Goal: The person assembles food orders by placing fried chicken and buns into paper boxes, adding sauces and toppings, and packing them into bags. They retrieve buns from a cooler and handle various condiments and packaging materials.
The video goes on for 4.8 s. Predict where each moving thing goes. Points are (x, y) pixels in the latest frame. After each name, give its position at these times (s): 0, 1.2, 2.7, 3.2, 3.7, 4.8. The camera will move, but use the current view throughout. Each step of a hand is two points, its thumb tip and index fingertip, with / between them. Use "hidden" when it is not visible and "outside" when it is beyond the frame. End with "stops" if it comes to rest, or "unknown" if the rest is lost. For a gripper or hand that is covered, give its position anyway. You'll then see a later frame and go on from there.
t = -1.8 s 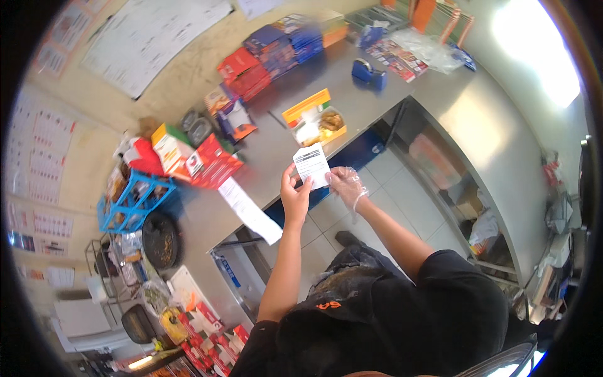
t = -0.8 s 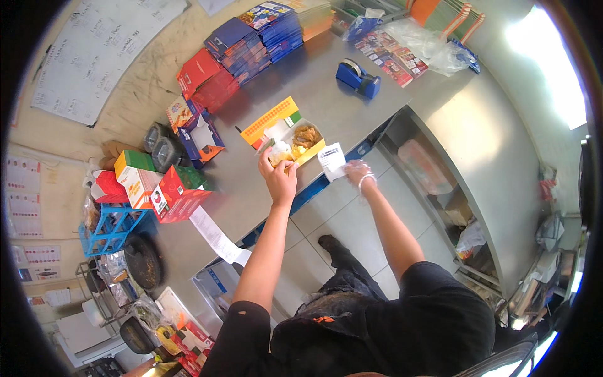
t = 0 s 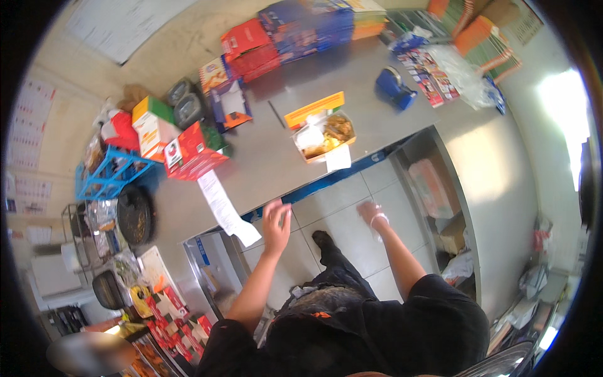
right hand: (357, 211)/(360, 210) outside/(258, 376) outside outside outside outside

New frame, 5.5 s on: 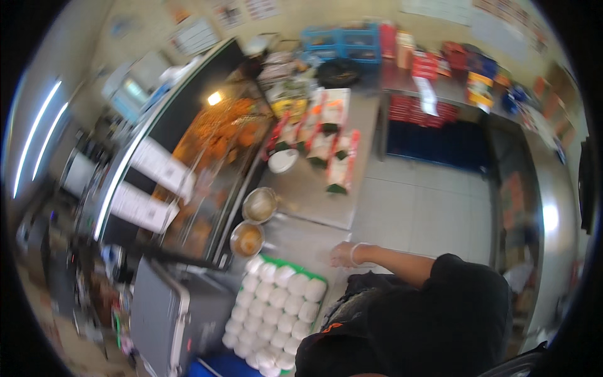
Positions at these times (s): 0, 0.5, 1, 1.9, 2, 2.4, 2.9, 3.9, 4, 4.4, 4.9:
blue and pink paper food box: hidden hidden hidden (440, 55) (440, 55) (440, 55) (443, 52) (498, 125) (503, 145) (486, 211) (410, 272)
left hand: (314, 335)/(316, 330) (326, 265)/(325, 259) (399, 207)/(397, 206) (455, 90)/(453, 92) (457, 79)/(455, 79) (443, 61)/(442, 56) (438, 45)/(438, 43) (493, 121)/(490, 123) (501, 141)/(500, 145) (486, 204)/(487, 210) (427, 265)/(421, 287)
right hand: (333, 265)/(336, 268) (430, 265)/(434, 264) (469, 225)/(469, 227) (508, 105)/(507, 107) (509, 96)/(508, 99) (504, 82)/(504, 84) (501, 77)/(501, 79) (492, 118)/(488, 113) (496, 139)/(491, 137) (469, 217)/(460, 218) (399, 263)/(390, 263)

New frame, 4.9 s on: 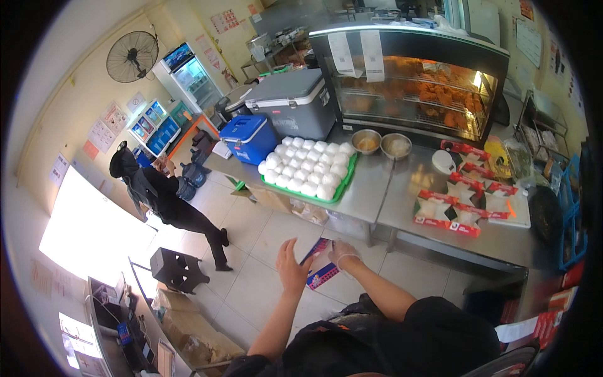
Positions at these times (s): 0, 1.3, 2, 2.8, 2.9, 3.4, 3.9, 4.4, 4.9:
blue and pink paper food box: (321, 263) (287, 194) (361, 188) (355, 167) stops
large grey cooler with hinged lid: (290, 96) (290, 96) (290, 96) (293, 97) (296, 97) (289, 93) (291, 87) (291, 87) (291, 81)
left hand: (314, 259)/(294, 243) (266, 197)/(276, 195) (273, 128)/(274, 122) (259, 108)/(259, 96) (259, 108)/(259, 96) (249, 81)/(247, 76) (252, 56)/(251, 54) (259, 50)/(258, 48) (258, 53)/(256, 51)
right hand: (331, 252)/(335, 248) (307, 191)/(306, 190) (378, 194)/(383, 200) (359, 197)/(372, 203) (352, 192)/(365, 197) (354, 173)/(370, 176) (354, 175)/(368, 177) (338, 153)/(349, 153) (277, 88)/(279, 92)

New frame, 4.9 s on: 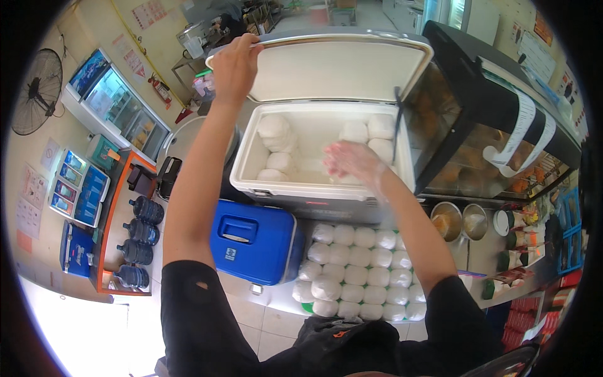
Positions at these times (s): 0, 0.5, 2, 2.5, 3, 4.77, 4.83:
blue and pink paper food box: (471, 286) (471, 286) (471, 286) (471, 286) (452, 279) (464, 274) (464, 274)
large grey cooler with hinged lid: (320, 113) (323, 115) (332, 158) (349, 162) stops
white paper-wrapped bun: hidden (284, 179) (370, 301) (422, 297) (429, 275) hidden hidden
left hand: (262, 46)/(256, 42) (257, 48)/(251, 47) (286, 204)/(287, 190) (434, 294)/(428, 286) (432, 277)/(425, 261) (434, 287)/(418, 273) (432, 288)/(416, 274)
right hand: (332, 154)/(327, 158) (264, 190)/(276, 179) (370, 310)/(374, 290) (432, 304)/(435, 291) (434, 279)/(437, 271) (531, 173)/(533, 175) (530, 171)/(532, 174)

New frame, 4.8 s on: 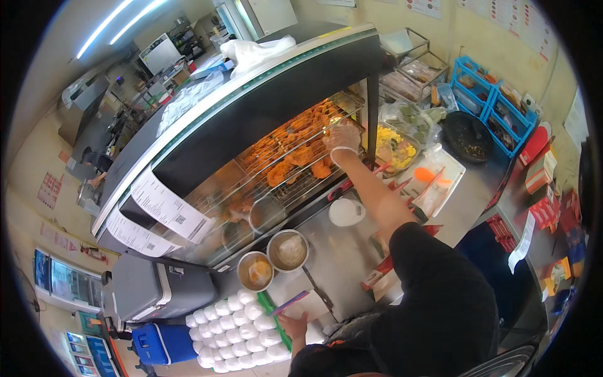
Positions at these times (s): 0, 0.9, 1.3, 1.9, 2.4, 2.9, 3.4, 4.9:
large grey cooler with hinged lid: (151, 287) (151, 287) (151, 287) (151, 287) (151, 287) (151, 287) (151, 287) (133, 285)
white paper-wrapped bun: hidden hidden hidden (295, 307) (299, 302) (299, 309) (294, 308) (120, 333)
fried chicken piece: (336, 132) (345, 213) (335, 246) (302, 300) (312, 296) (311, 301) stops
left hand: (306, 315)/(276, 315) (305, 311)/(278, 307) (305, 309)/(278, 305) (306, 310)/(281, 304) (309, 306)/(285, 299) (317, 323)/(292, 312) (306, 312)/(284, 308) (129, 337)/(116, 325)
right hand: (324, 138)/(334, 135) (354, 202)/(340, 203) (336, 236)/(334, 237) (308, 304)/(309, 295) (310, 298)/(313, 293) (358, 315)/(359, 313) (365, 305)/(369, 301) (126, 279)/(113, 272)

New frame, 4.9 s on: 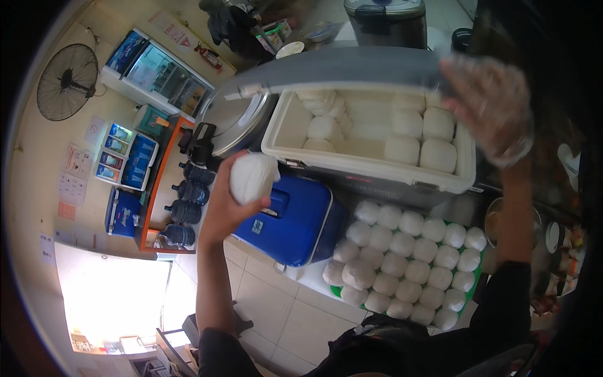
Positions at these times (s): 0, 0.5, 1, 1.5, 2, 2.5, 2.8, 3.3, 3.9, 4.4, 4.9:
large grey cooler with hinged lid: (363, 108) (369, 80) (366, 118) (375, 109) stops
white paper-wrapped bun: (253, 178) (307, 123) hidden hidden hidden hidden hidden hidden hidden hidden hidden
small blue cooler with hinged lid: (287, 219) (287, 219) (287, 219) (274, 207) (265, 197) (260, 196) (255, 194) (257, 196) (260, 197) (259, 196) (271, 195)
pinkish paper-wrapped bun: hidden hidden hidden hidden (256, 221) (270, 217) (267, 217) (268, 216) (258, 215) (255, 223) (255, 223)
left hand: (275, 200)/(247, 153) (325, 132)/(311, 112) (226, 221)/(218, 203) (224, 215)/(220, 199) (259, 203)/(264, 195) (276, 210)/(282, 202) (275, 220)/(284, 212) (275, 215)/(278, 215) (259, 219)/(265, 207) (282, 201)/(284, 196) (289, 201)/(289, 195)
right hand: (454, 104)/(447, 66) (450, 28)/outside (429, 190)/(432, 157) (285, 253)/(325, 235) (291, 184)/(302, 166) (283, 186)/(295, 166) (279, 187)/(286, 169) (283, 187)/(295, 167) (284, 185)/(297, 165) (284, 184)/(296, 163) (297, 182)/(306, 161)

